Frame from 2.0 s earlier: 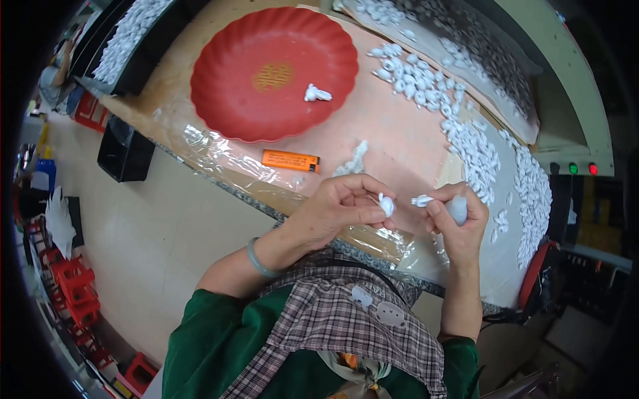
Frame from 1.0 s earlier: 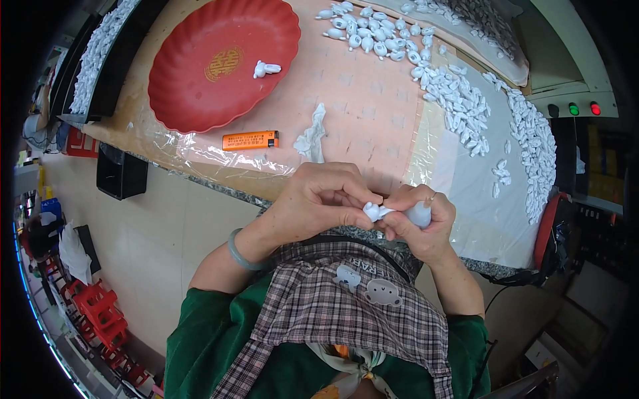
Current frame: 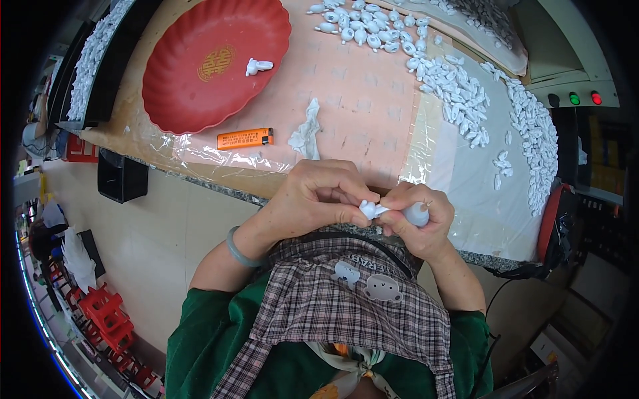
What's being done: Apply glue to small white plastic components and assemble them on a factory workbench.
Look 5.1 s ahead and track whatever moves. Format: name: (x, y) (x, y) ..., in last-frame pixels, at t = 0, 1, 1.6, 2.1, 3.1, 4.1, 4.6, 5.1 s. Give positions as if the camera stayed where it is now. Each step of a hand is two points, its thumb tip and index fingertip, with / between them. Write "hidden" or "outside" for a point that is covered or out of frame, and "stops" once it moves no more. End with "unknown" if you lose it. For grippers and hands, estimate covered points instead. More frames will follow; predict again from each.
translucent glue bottle: (417, 213) (434, 205) (430, 208) (457, 193) (469, 161) (449, 211) (451, 210) (451, 216)
white plastic figurine body: (368, 209) (238, 73) (229, 98) stops
white plastic ear piece: (381, 209) hidden (219, 103) stops
white plastic figurine body: hidden hidden hidden (404, 120) (373, 170) (373, 195) (377, 196) (379, 205)
left hand: (364, 224)/(374, 198) (240, 74)/(244, 46) (350, 37)/(348, 29) (397, 133)/(408, 116) (366, 182)/(375, 162) (361, 196)/(379, 180) (365, 198)/(383, 182) (372, 207)/(382, 194)
right hand: (382, 213)/(389, 204) (409, 193)/(419, 185) (408, 198)/(417, 191) (430, 184)/(433, 177) (472, 163)/(475, 144) (460, 220)/(465, 179) (457, 218)/(462, 181) (455, 226)/(465, 190)

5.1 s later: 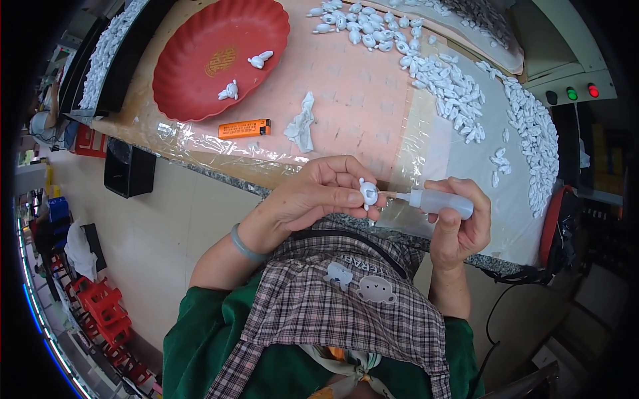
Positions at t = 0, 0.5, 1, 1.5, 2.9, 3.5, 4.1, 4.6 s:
translucent glue bottle: (441, 202) (437, 212) (436, 212) (437, 208) (441, 175) (420, 204) (414, 234) (412, 234)
white plastic figurine body: (368, 193) (365, 187) (365, 185) (364, 181) (368, 181) (373, 196) (367, 222) hidden
white plastic ear piece: hidden hidden hidden hidden (405, 171) (384, 198) (376, 225) (375, 225)
left hand: (361, 194)/(372, 183) (360, 191)/(367, 179) (360, 191)/(366, 176) (361, 187)/(366, 174) (363, 183)/(370, 172) (370, 204)/(373, 186) (361, 233)/(368, 213) unknown
right hand: (444, 212)/(456, 177) (433, 226)/(453, 190) (431, 225)/(453, 192) (432, 220)/(452, 187) (408, 173)/(411, 165) (389, 202)/(393, 194) (380, 232)/(386, 224) (376, 232)/(386, 224)

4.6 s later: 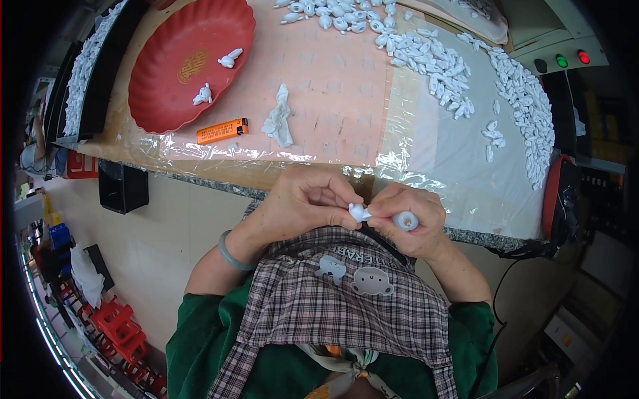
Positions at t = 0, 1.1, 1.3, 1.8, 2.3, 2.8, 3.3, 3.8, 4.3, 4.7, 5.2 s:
translucent glue bottle: (405, 220) (414, 203) (413, 200) (408, 198) (402, 199) (407, 194) (435, 181) (450, 180) (450, 189) stops
white plastic figurine body: hidden (327, 179) (307, 170) (183, 75) (192, 77) (201, 79) (210, 81) stops
white plastic ear piece: (366, 214) (331, 194) (297, 181) (197, 68) (204, 69) (212, 71) (219, 72) stops
white plastic figurine body: hidden hidden hidden hidden hidden (320, 27) (354, 132) (362, 160) (365, 168) (365, 168) (368, 175)
right hand: (368, 222)/(377, 214) (379, 202)/(391, 180) (383, 197)/(391, 177) (378, 194)/(387, 179) (376, 193)/(383, 182) (379, 192)/(386, 179) (427, 183)/(434, 162) (434, 189)/(461, 158) (455, 201)/(467, 153) (448, 199)/(460, 154) (448, 197)/(457, 154)

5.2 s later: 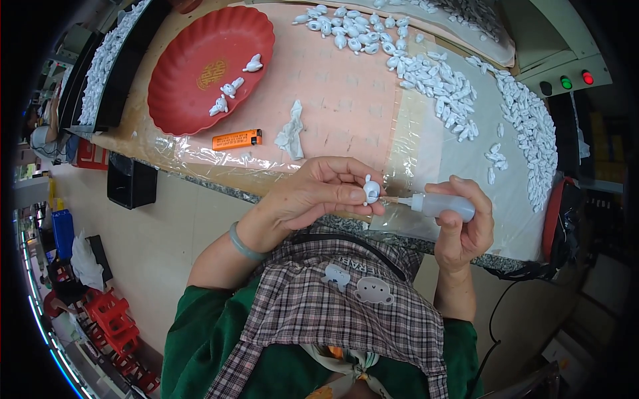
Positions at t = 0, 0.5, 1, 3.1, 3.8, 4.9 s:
translucent glue bottle: (443, 205) (442, 210) (436, 215) (425, 190) (412, 215) (413, 215)
white plastic figurine body: (371, 191) (368, 195) (364, 186) (368, 177) (365, 213) (366, 202)
white plastic ear piece: hidden hidden hidden (384, 182) (375, 214) (376, 204)
left hand: (362, 192)/(378, 180) (362, 196)/(371, 187) (360, 190)/(366, 176) (363, 185)/(376, 168) (362, 224)/(374, 202) (362, 214)/(373, 191)
right hand: (445, 214)/(456, 174) (440, 223)/(456, 184) (425, 228)/(451, 195) (392, 185)/(395, 179) (377, 217)/(381, 209) (379, 207)/(386, 197)

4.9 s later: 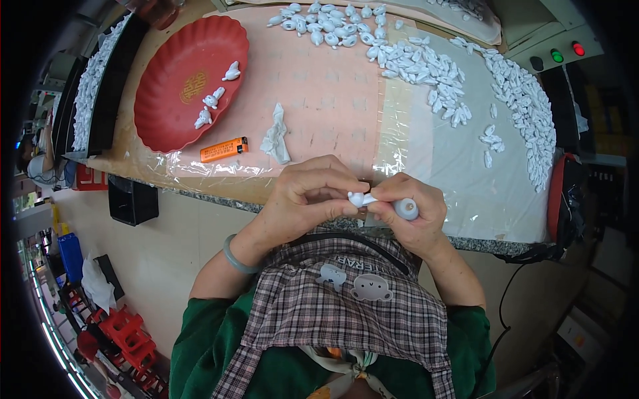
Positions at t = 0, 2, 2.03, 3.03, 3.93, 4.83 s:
translucent glue bottle: (406, 208) (433, 180) (434, 182) (443, 198) hidden (430, 205)
white plastic figurine body: (356, 199) (193, 69) stops
white plastic ear piece: (369, 199) (199, 65) stops
white plastic figurine body: hidden (358, 152) (358, 158) (366, 183) (366, 189) (363, 176)
left hand: (354, 212)/(363, 187) (349, 153)/(367, 136) (348, 159)/(367, 142) (354, 178)/(373, 164) (359, 187)/(371, 173) (359, 184)/(359, 162)
right hand: (371, 203)/(377, 193) (416, 187)/(425, 164) (415, 188)/(425, 163) (449, 207)/(459, 161) unknown

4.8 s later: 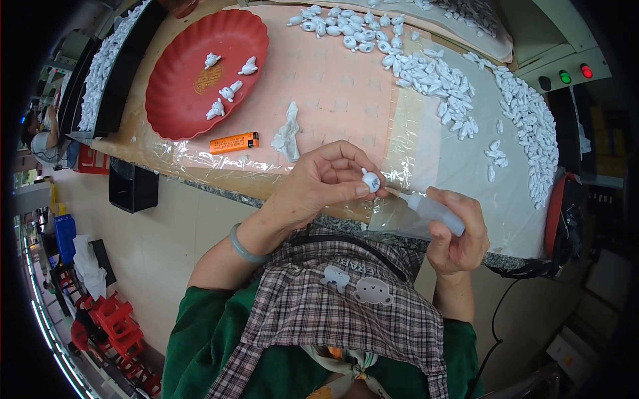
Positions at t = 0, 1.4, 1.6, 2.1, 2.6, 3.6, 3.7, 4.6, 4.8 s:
translucent glue bottle: (435, 212) (455, 131) (454, 137) (430, 188) (423, 205) (411, 242) (411, 242) (416, 203) (426, 197)
white plastic figurine body: (371, 181) (353, 175) (355, 176) (363, 180) (369, 186) (372, 216) (372, 218) (364, 191) (356, 183)
white plastic ear piece: hidden (438, 133) (437, 136) (396, 182) (393, 191) (383, 218) (383, 219) (381, 193) (370, 182)
left hand: (368, 188)/(369, 166) (347, 172)/(357, 166) (347, 175)/(359, 166) (357, 185)/(371, 170) (364, 195)/(372, 175) (367, 224)/(377, 206) (367, 223)/(376, 207) (358, 197)/(368, 175) (343, 173)/(362, 165)
right hand: (429, 226)/(452, 191) (449, 136)/(453, 123) (442, 143)/(449, 129) (396, 188)/(406, 179) (387, 198)/(395, 184) (376, 223)/(386, 211) (376, 222)/(386, 211) (382, 202)/(386, 177) (392, 195)/(396, 168)

